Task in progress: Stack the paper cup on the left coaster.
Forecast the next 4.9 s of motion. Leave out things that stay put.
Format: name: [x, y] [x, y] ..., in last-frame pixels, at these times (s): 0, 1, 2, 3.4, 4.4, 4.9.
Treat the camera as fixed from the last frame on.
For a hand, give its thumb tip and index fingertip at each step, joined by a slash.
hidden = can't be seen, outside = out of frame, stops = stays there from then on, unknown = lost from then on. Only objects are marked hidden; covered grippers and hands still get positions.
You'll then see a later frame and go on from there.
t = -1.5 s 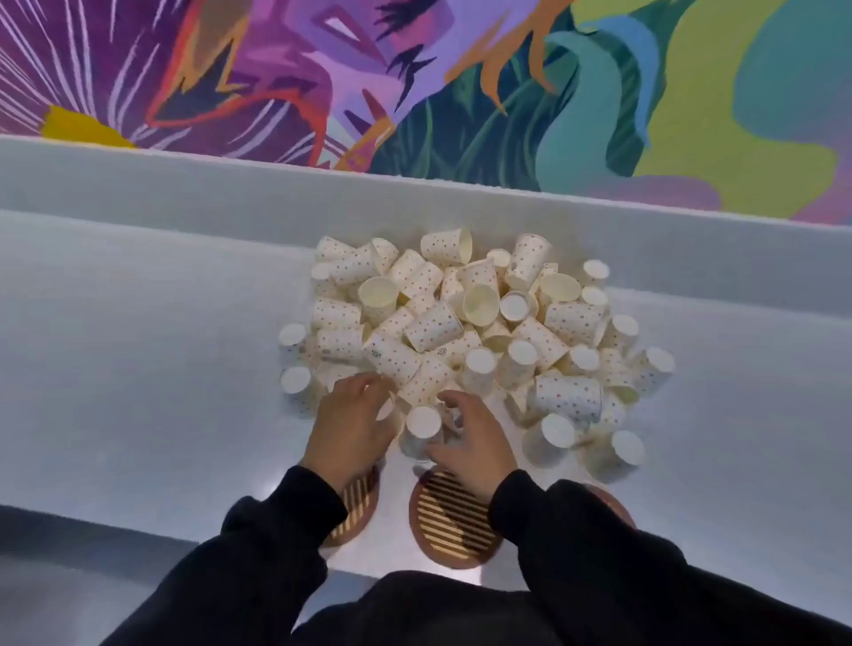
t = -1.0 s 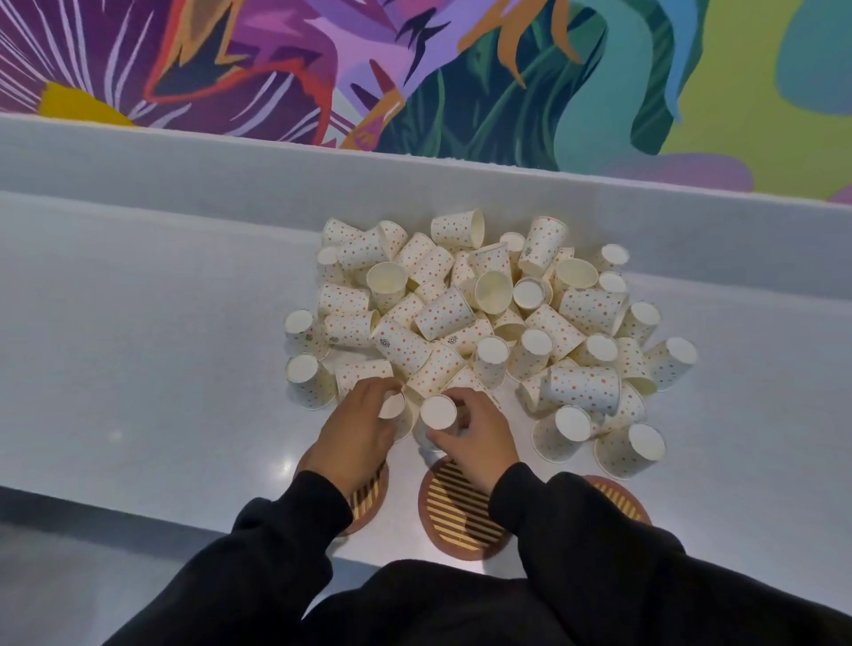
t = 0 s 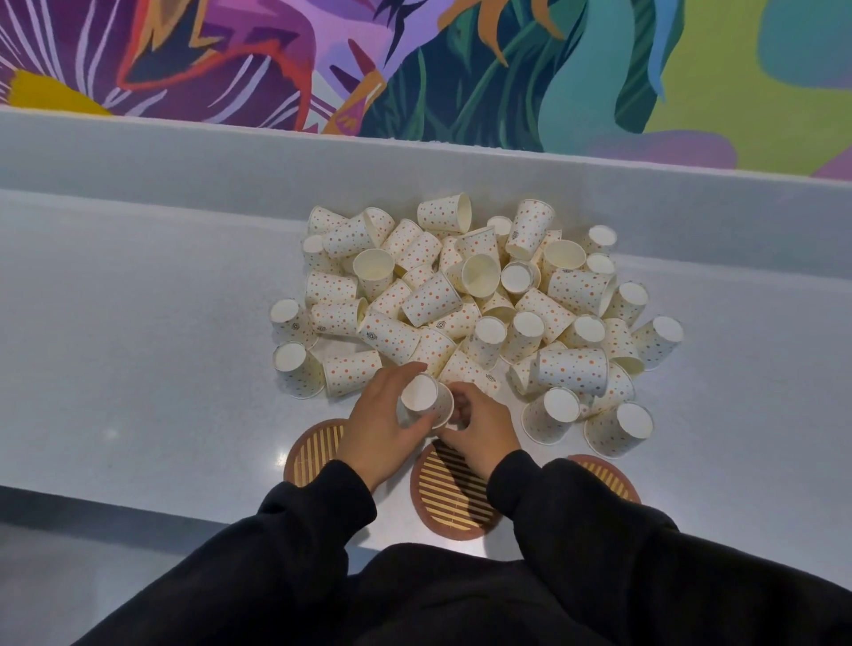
dotted paper cup: [426, 401] [397, 405] [325, 460] [325, 462] hidden hidden
dotted paper cup: [298, 368] [298, 368] [298, 368] [299, 382] [320, 461] [331, 471]
dotted paper cup: [351, 373] [351, 373] [351, 373] [334, 394] [342, 389] [290, 429]
left hand: [435, 413]/[422, 368] [411, 427]/[390, 376] [328, 491]/[327, 430] [300, 394]/[283, 363] [321, 488]/[317, 434] [330, 494]/[327, 435]
right hand: [429, 425]/[441, 391] [478, 409]/[477, 371] [365, 459]/[362, 439] [370, 392]/[380, 396] [382, 397]/[401, 386] [328, 447]/[346, 384]

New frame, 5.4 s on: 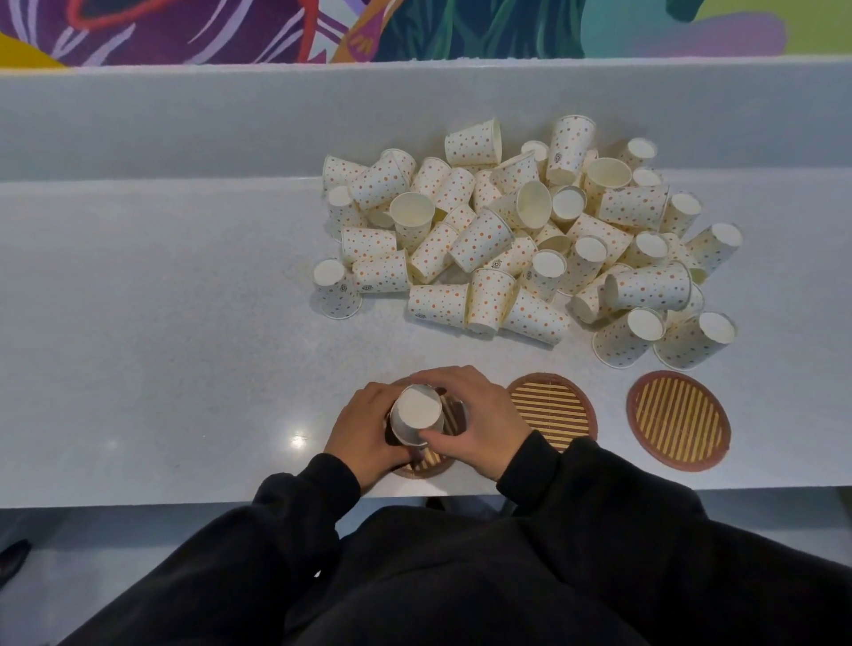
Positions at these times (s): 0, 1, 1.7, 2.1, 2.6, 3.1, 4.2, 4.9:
dotted paper cup: [438, 304] [438, 304] [438, 304] [435, 335] [417, 326] [400, 346] [416, 422] hidden
dotted paper cup: [535, 316] [535, 316] [533, 314] [530, 328] [524, 325] [486, 321] [435, 379] [418, 410]
left hand: [430, 452]/[413, 392] [428, 451]/[411, 390] [425, 324]/[431, 283] [424, 354]/[446, 309] [428, 345]/[411, 301] [418, 377]/[391, 305] [436, 439]/[418, 388] [431, 448]/[415, 390]
right hand: [417, 429]/[413, 378] [429, 438]/[429, 389] [525, 336]/[538, 309] [528, 350]/[537, 310] [511, 345]/[536, 304] [477, 340]/[509, 286] [437, 401]/[442, 327] [411, 431]/[411, 375]

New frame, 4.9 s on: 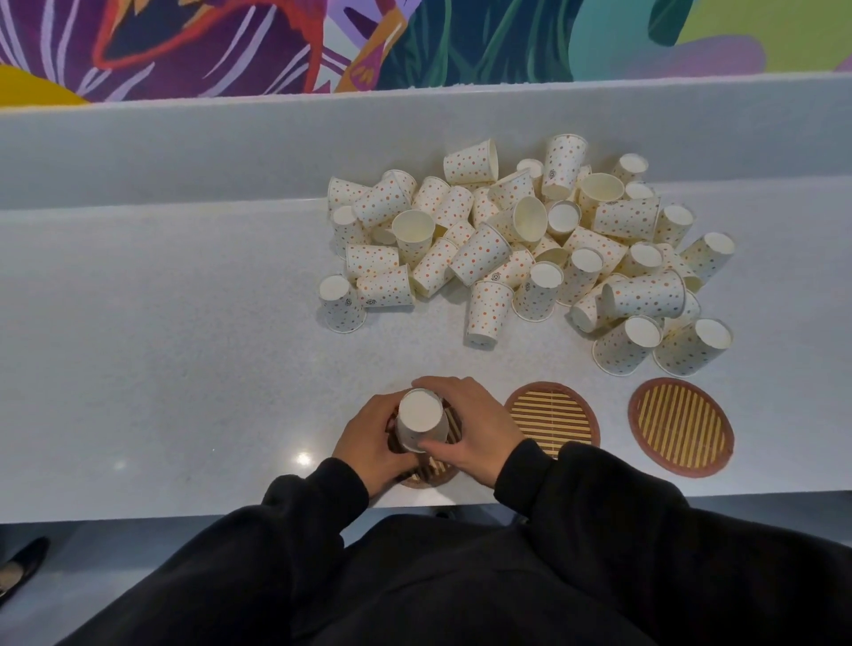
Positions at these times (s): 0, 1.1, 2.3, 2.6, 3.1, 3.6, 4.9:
dotted paper cup: [341, 302] [341, 302] [341, 302] [341, 302] [341, 302] [343, 304] [425, 336]
left hand: [435, 457]/[418, 399] [422, 464]/[405, 379] [429, 462]/[433, 395] [426, 460]/[428, 395] [407, 459]/[413, 392] [364, 329]/[335, 279] [443, 365]/[422, 305]
right hand: [415, 439]/[415, 384] [445, 439]/[434, 380] [444, 451]/[422, 396] [435, 448]/[427, 401] [456, 416]/[442, 387] [498, 326]/[472, 303] [431, 353]/[435, 316]

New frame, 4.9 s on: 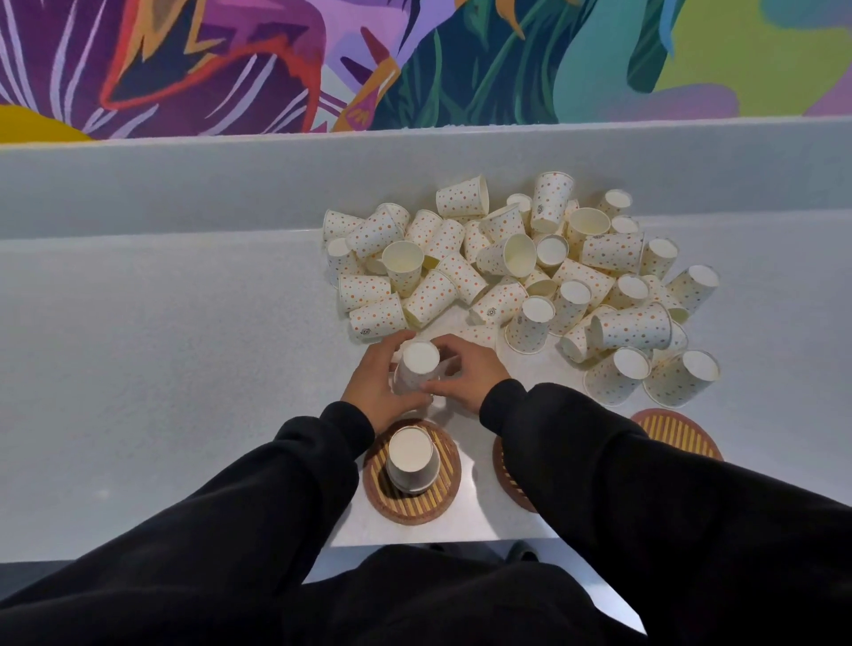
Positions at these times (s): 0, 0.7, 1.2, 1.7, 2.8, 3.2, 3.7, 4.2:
dotted paper cup: [417, 368] [381, 325] [407, 327] [420, 328] [414, 452] stops
dotted paper cup: [473, 341] [463, 350] [450, 349] hidden hidden hidden hidden hidden
left hand: [434, 397]/[413, 336] [400, 338]/[371, 317] [423, 342]/[416, 325] [431, 355]/[414, 313] [424, 488]/[404, 424] [415, 492]/[400, 426] [419, 494]/[413, 424] [379, 421]/[398, 389]
right hand: [422, 384]/[426, 347] [467, 372]/[468, 322] [438, 360]/[462, 313] [419, 365]/[433, 313] [426, 480]/[420, 425] [427, 483]/[418, 427] [427, 481]/[421, 427] [467, 439]/[461, 396]

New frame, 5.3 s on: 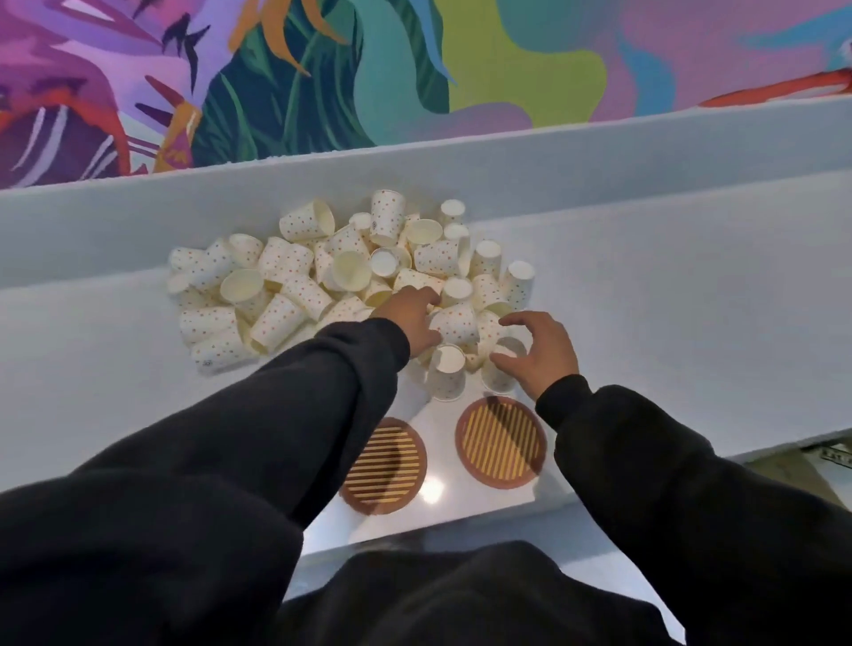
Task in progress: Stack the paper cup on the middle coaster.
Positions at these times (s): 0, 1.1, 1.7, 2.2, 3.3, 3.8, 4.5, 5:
dotted paper cup: [503, 364] [512, 343] [495, 335] [445, 363] [387, 363] [391, 378] [376, 444] [375, 449]
dotted paper cup: [489, 332] hidden hidden hidden [454, 362] hidden hidden hidden
dotted paper cup: [453, 324] [435, 331] stops
left hand: [438, 334]/[437, 300] [452, 375]/[445, 331] [464, 391]/[436, 351] [446, 393]/[418, 361] [414, 370]/[388, 355] [420, 388]/[394, 376] [391, 476]/[361, 431] [391, 484]/[362, 433]
right hand: [492, 357]/[501, 326] [504, 346]/[518, 309] [496, 333]/[512, 301] [441, 374]/[439, 328] [453, 380]/[446, 341] [415, 402]/[400, 349] [389, 473]/[373, 423] [385, 473]/[364, 426]

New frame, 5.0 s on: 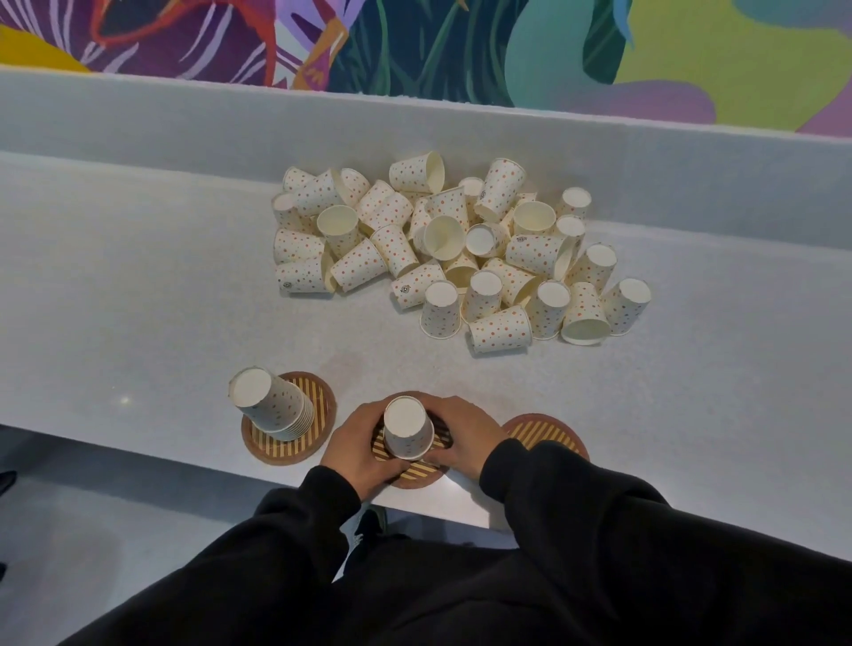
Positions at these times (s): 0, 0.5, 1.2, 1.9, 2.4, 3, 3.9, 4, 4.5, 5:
dotted paper cup: [501, 330] [497, 330] [478, 349] [494, 360] [473, 366] [449, 373] hidden hidden hidden hidden
dotted paper cup: [441, 308] [441, 308] [431, 339] [454, 342] [457, 358] [439, 341] [389, 387] [394, 393] [406, 424] [405, 425]
left hand: [413, 464]/[401, 404] [402, 337]/[406, 293] [432, 345]/[422, 337] [446, 336]/[434, 310] [457, 362]/[458, 325] [437, 347]/[427, 311] [403, 404]/[384, 354] [408, 411]/[391, 360] [420, 450]/[407, 396] [414, 458]/[405, 401]
right hand: [411, 451]/[406, 397] [510, 360]/[487, 320] [476, 368]/[485, 327] [469, 379]/[490, 334] [467, 391]/[480, 349] [452, 372]/[466, 341] [424, 404]/[418, 371] [427, 410]/[421, 379] [409, 449]/[410, 398] [413, 453]/[416, 405]

